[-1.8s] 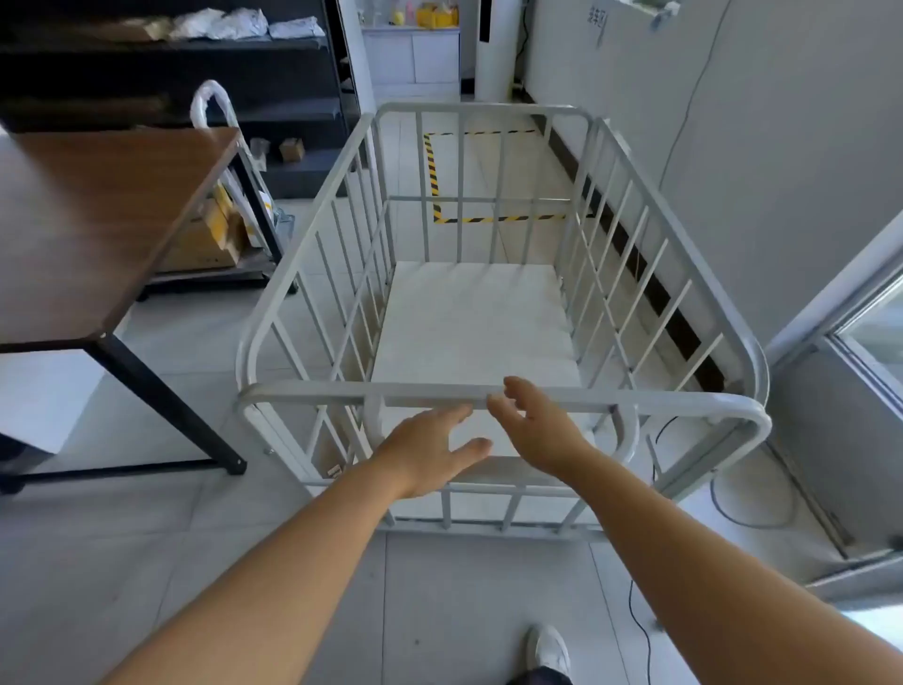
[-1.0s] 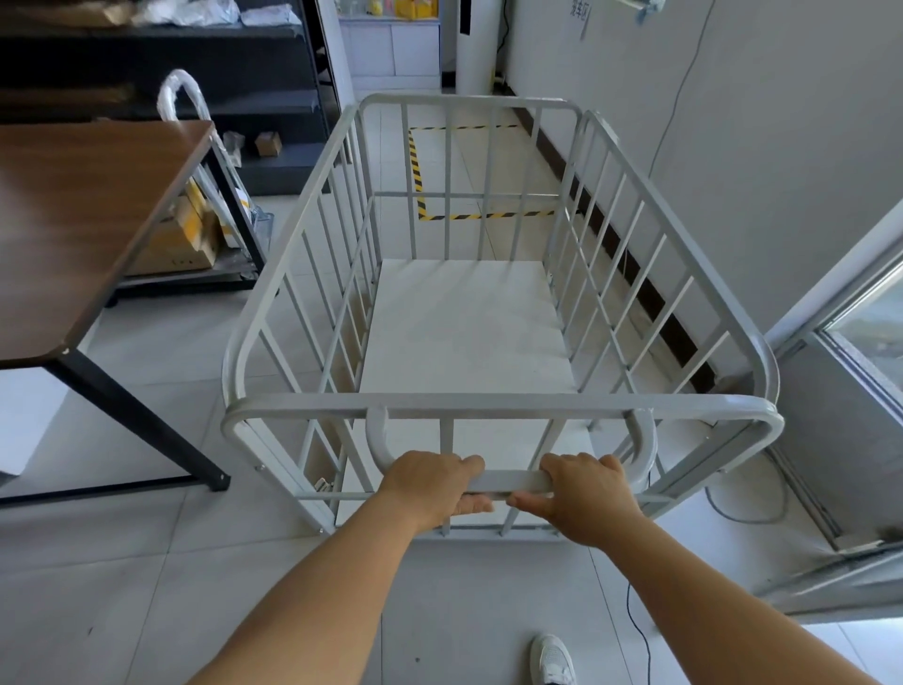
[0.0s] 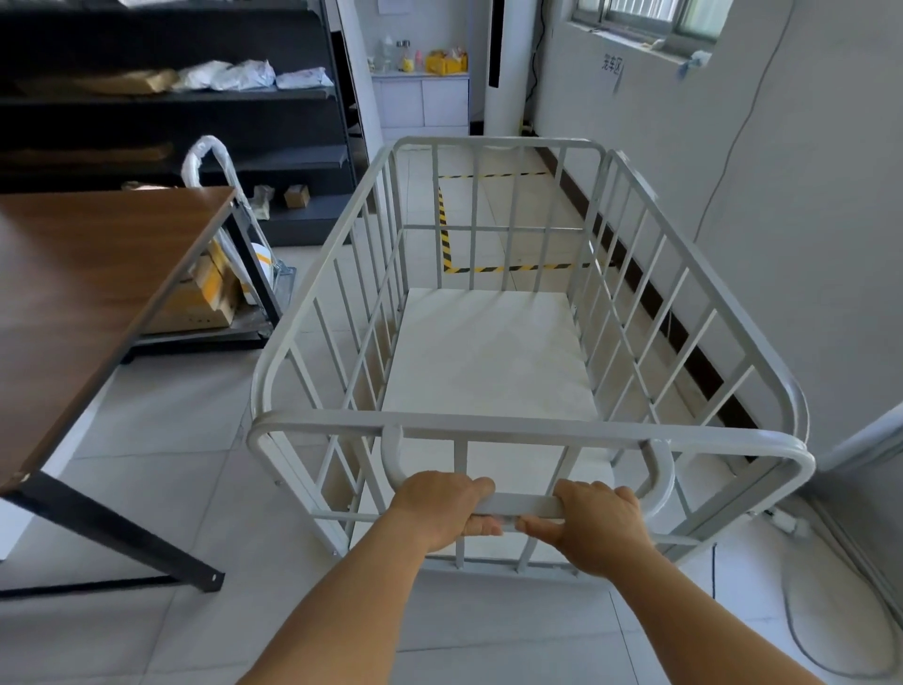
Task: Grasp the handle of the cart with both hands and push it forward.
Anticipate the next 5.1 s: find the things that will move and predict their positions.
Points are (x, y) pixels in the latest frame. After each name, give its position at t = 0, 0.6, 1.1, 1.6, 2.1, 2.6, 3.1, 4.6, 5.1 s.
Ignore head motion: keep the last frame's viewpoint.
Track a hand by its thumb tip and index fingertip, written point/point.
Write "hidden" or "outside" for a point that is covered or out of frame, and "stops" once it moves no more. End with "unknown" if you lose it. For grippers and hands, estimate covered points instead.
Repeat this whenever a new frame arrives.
white metal cage cart: (497, 356) (462, 279) (417, 230) (424, 192) (439, 157) (445, 133) (461, 120) (520, 94) (538, 87)
left hand: (500, 524)/(472, 500) (453, 403)/(434, 390) (399, 328)/(388, 320) (401, 270)/(391, 265) (417, 221)/(407, 218) (434, 185)/(424, 185) (450, 166)/(442, 167) (535, 129)/(525, 131) (552, 121)/(541, 123)
right hand: (517, 510)/(555, 507) (466, 393)/(500, 397) (408, 318)/(439, 328) (409, 261)/(435, 270) (422, 214)/(443, 222) (439, 183)/(458, 194) (456, 164)/(472, 175) (538, 127)/(549, 132) (555, 119)/(565, 123)

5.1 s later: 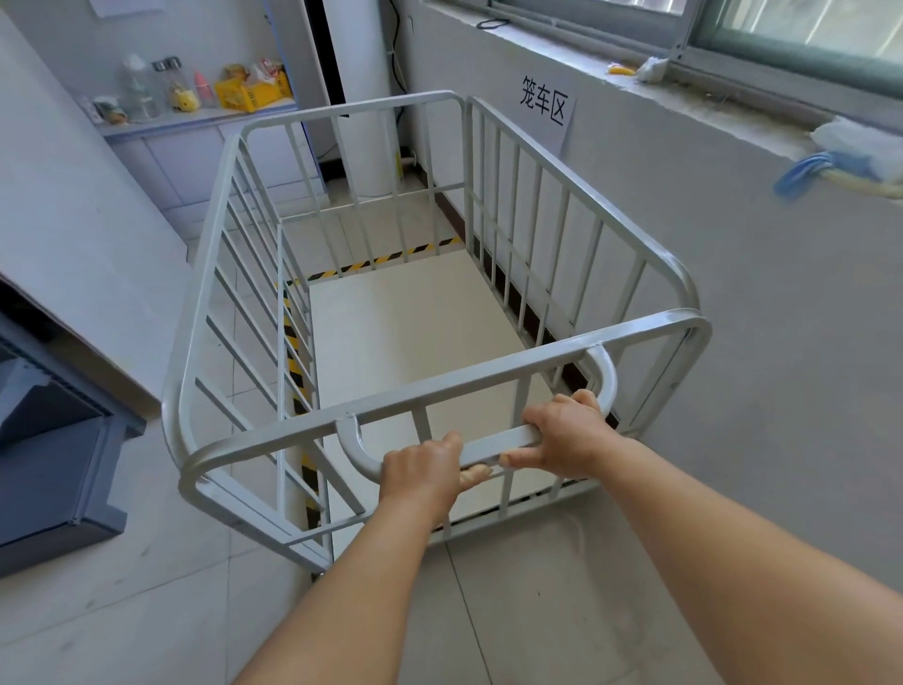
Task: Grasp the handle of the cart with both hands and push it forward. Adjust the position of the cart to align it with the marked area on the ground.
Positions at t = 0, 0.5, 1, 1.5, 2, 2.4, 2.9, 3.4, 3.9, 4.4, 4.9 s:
white metal cage cart: (412, 332) (436, 295) (436, 285) (371, 297) (264, 325) (252, 299) (258, 267) (234, 273) (240, 266) (227, 267) (242, 268)
left hand: (487, 458)/(450, 448) (512, 388)/(478, 389) (501, 368)/(470, 366) (397, 385)/(376, 340) (187, 415)/(180, 363) (169, 383)/(171, 327) (190, 348)/(218, 302) (197, 325)/(238, 301) (231, 318)/(250, 318) (216, 319)/(229, 326) (236, 326)/(251, 327)
right hand: (495, 452)/(528, 438) (520, 382)/(550, 375) (506, 363)/(529, 358) (388, 370)/(413, 342) (201, 389)/(247, 352) (174, 369)/(220, 327) (205, 352)/(239, 334) (224, 347)/(246, 346) (233, 341)/(226, 350) (207, 349)/(205, 353) (228, 353)/(240, 360)

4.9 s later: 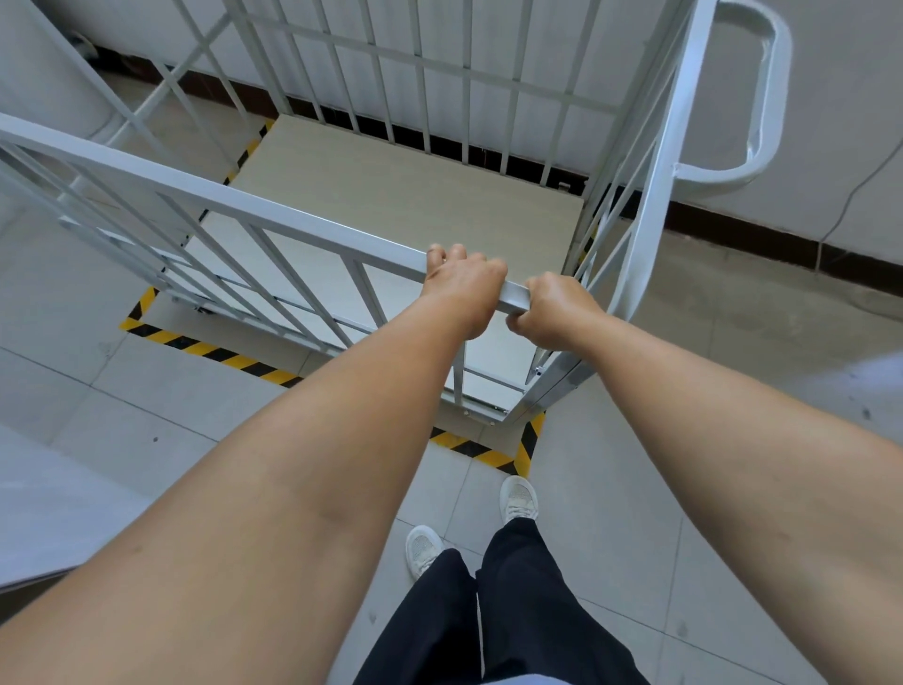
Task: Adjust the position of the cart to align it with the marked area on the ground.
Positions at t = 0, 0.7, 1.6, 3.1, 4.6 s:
white metal cage cart: (398, 223) (394, 240) (378, 263) (415, 248) (386, 237)
left hand: (474, 289)/(487, 278) (419, 312)/(445, 308) (379, 363)/(407, 355) (485, 343)/(484, 304) (432, 306)/(429, 293)
right hand: (511, 318)/(521, 315) (463, 351)/(474, 352) (425, 410)/(434, 410) (503, 352)/(515, 331) (458, 326)/(472, 327)

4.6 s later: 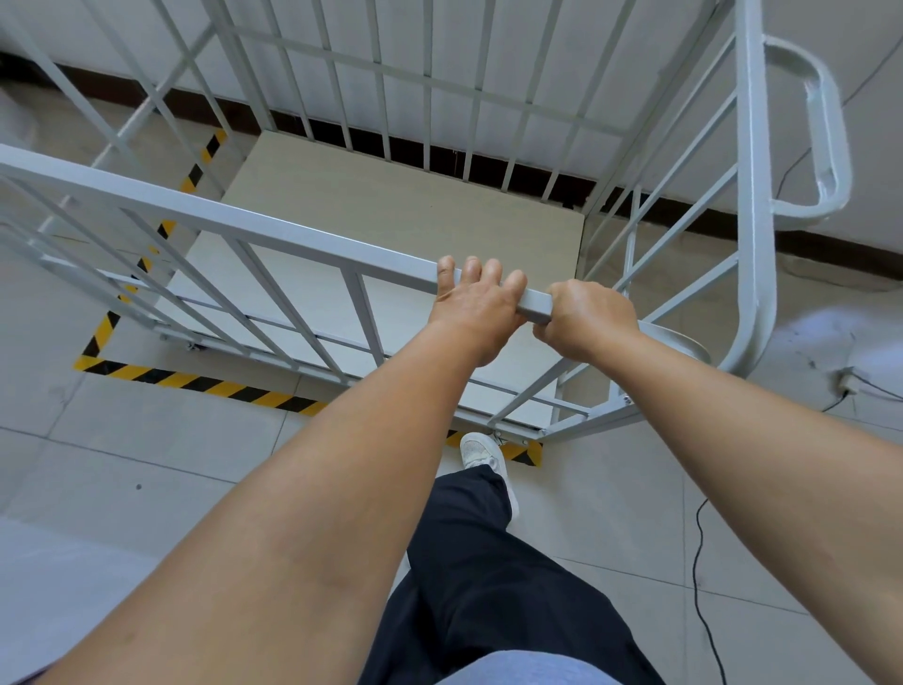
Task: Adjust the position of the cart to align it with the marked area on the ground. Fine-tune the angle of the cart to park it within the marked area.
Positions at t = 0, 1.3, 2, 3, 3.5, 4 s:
white metal cage cart: (398, 240) (408, 236) (420, 241) (430, 226) (430, 226) (441, 222)
left hand: (522, 296)/(510, 285) (542, 289)/(524, 276) (561, 314)/(534, 257) (802, 190)/(749, 170) (884, 95)/(822, 100) (886, 33)/(828, 31)
right hand: (538, 314)/(553, 314) (547, 299)/(567, 306) (542, 320)/(550, 290) (808, 193)/(806, 159) outside/(895, 92) outside

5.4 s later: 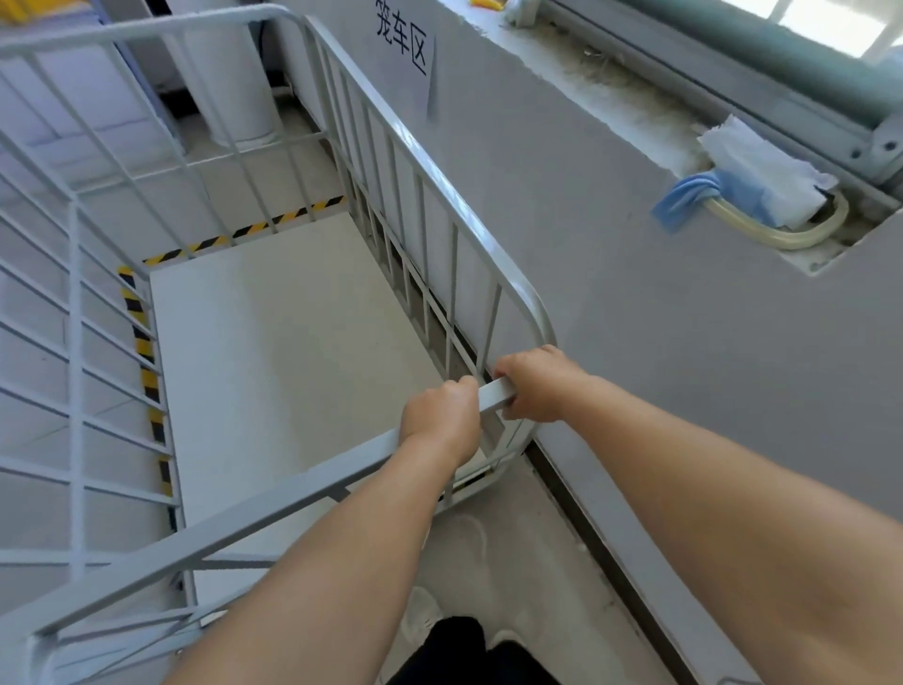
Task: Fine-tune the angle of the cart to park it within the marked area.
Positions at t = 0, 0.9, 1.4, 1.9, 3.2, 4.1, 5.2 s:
white metal cage cart: (289, 353) (276, 337) (253, 328) (245, 323) (241, 323) (236, 331) (229, 328)
left hand: (461, 407)/(463, 393) (403, 377)/(401, 373) (304, 386)/(302, 379) (276, 386)/(271, 379) (387, 321)/(360, 358) (376, 326)/(337, 364) (372, 321)/(335, 361)
right hand: (505, 405)/(500, 389) (431, 373)/(436, 362) (336, 385)/(339, 376) (306, 388)/(319, 377) (337, 313)/(367, 313) (329, 315)/(352, 311) (321, 307)/(349, 303)

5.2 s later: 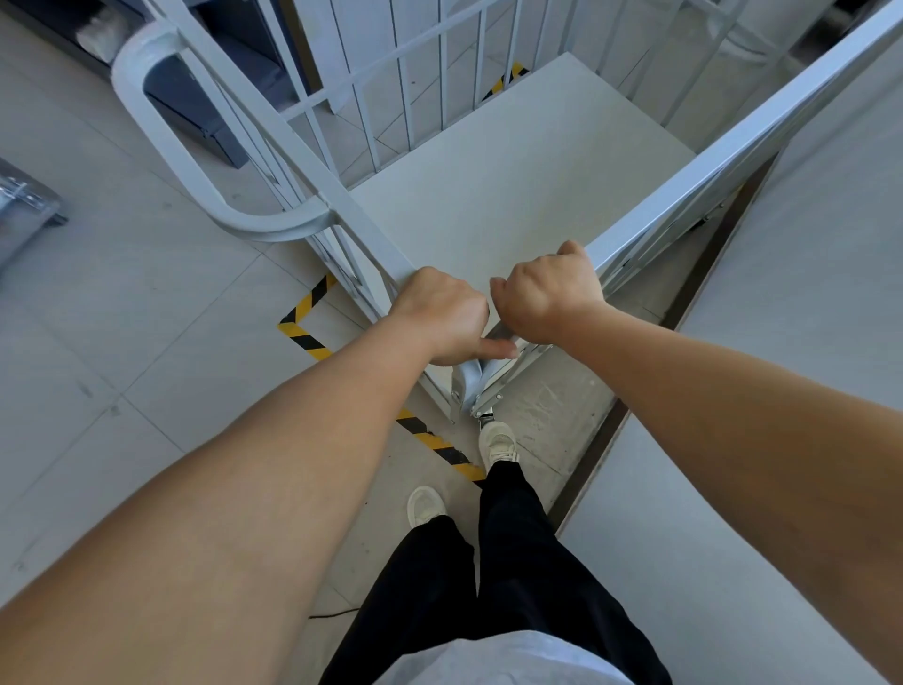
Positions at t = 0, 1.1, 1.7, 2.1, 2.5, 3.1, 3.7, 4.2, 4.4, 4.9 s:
white metal cage cart: (494, 191) (490, 164) (486, 162) (413, 139) (352, 107) (316, 59) (303, 47) (303, 104) (311, 134) (338, 186)
left hand: (522, 344)/(451, 333) (514, 320)/(446, 310) (500, 306)/(458, 289) (341, 199)/(359, 157) (224, 112)/(246, 67) (170, 138)/(181, 123) (194, 155)/(190, 133) (205, 234)/(199, 212) (214, 266)/(207, 245) (247, 332)/(246, 312)
right hand: (510, 278)/(531, 305) (506, 258)/(522, 284) (500, 263)/(506, 276) (373, 185)/(408, 187) (252, 143)/(310, 131) (184, 171)/(217, 163) (205, 172)/(219, 183) (222, 259)/(239, 266) (233, 297)/(246, 303) (277, 371)/(286, 378)

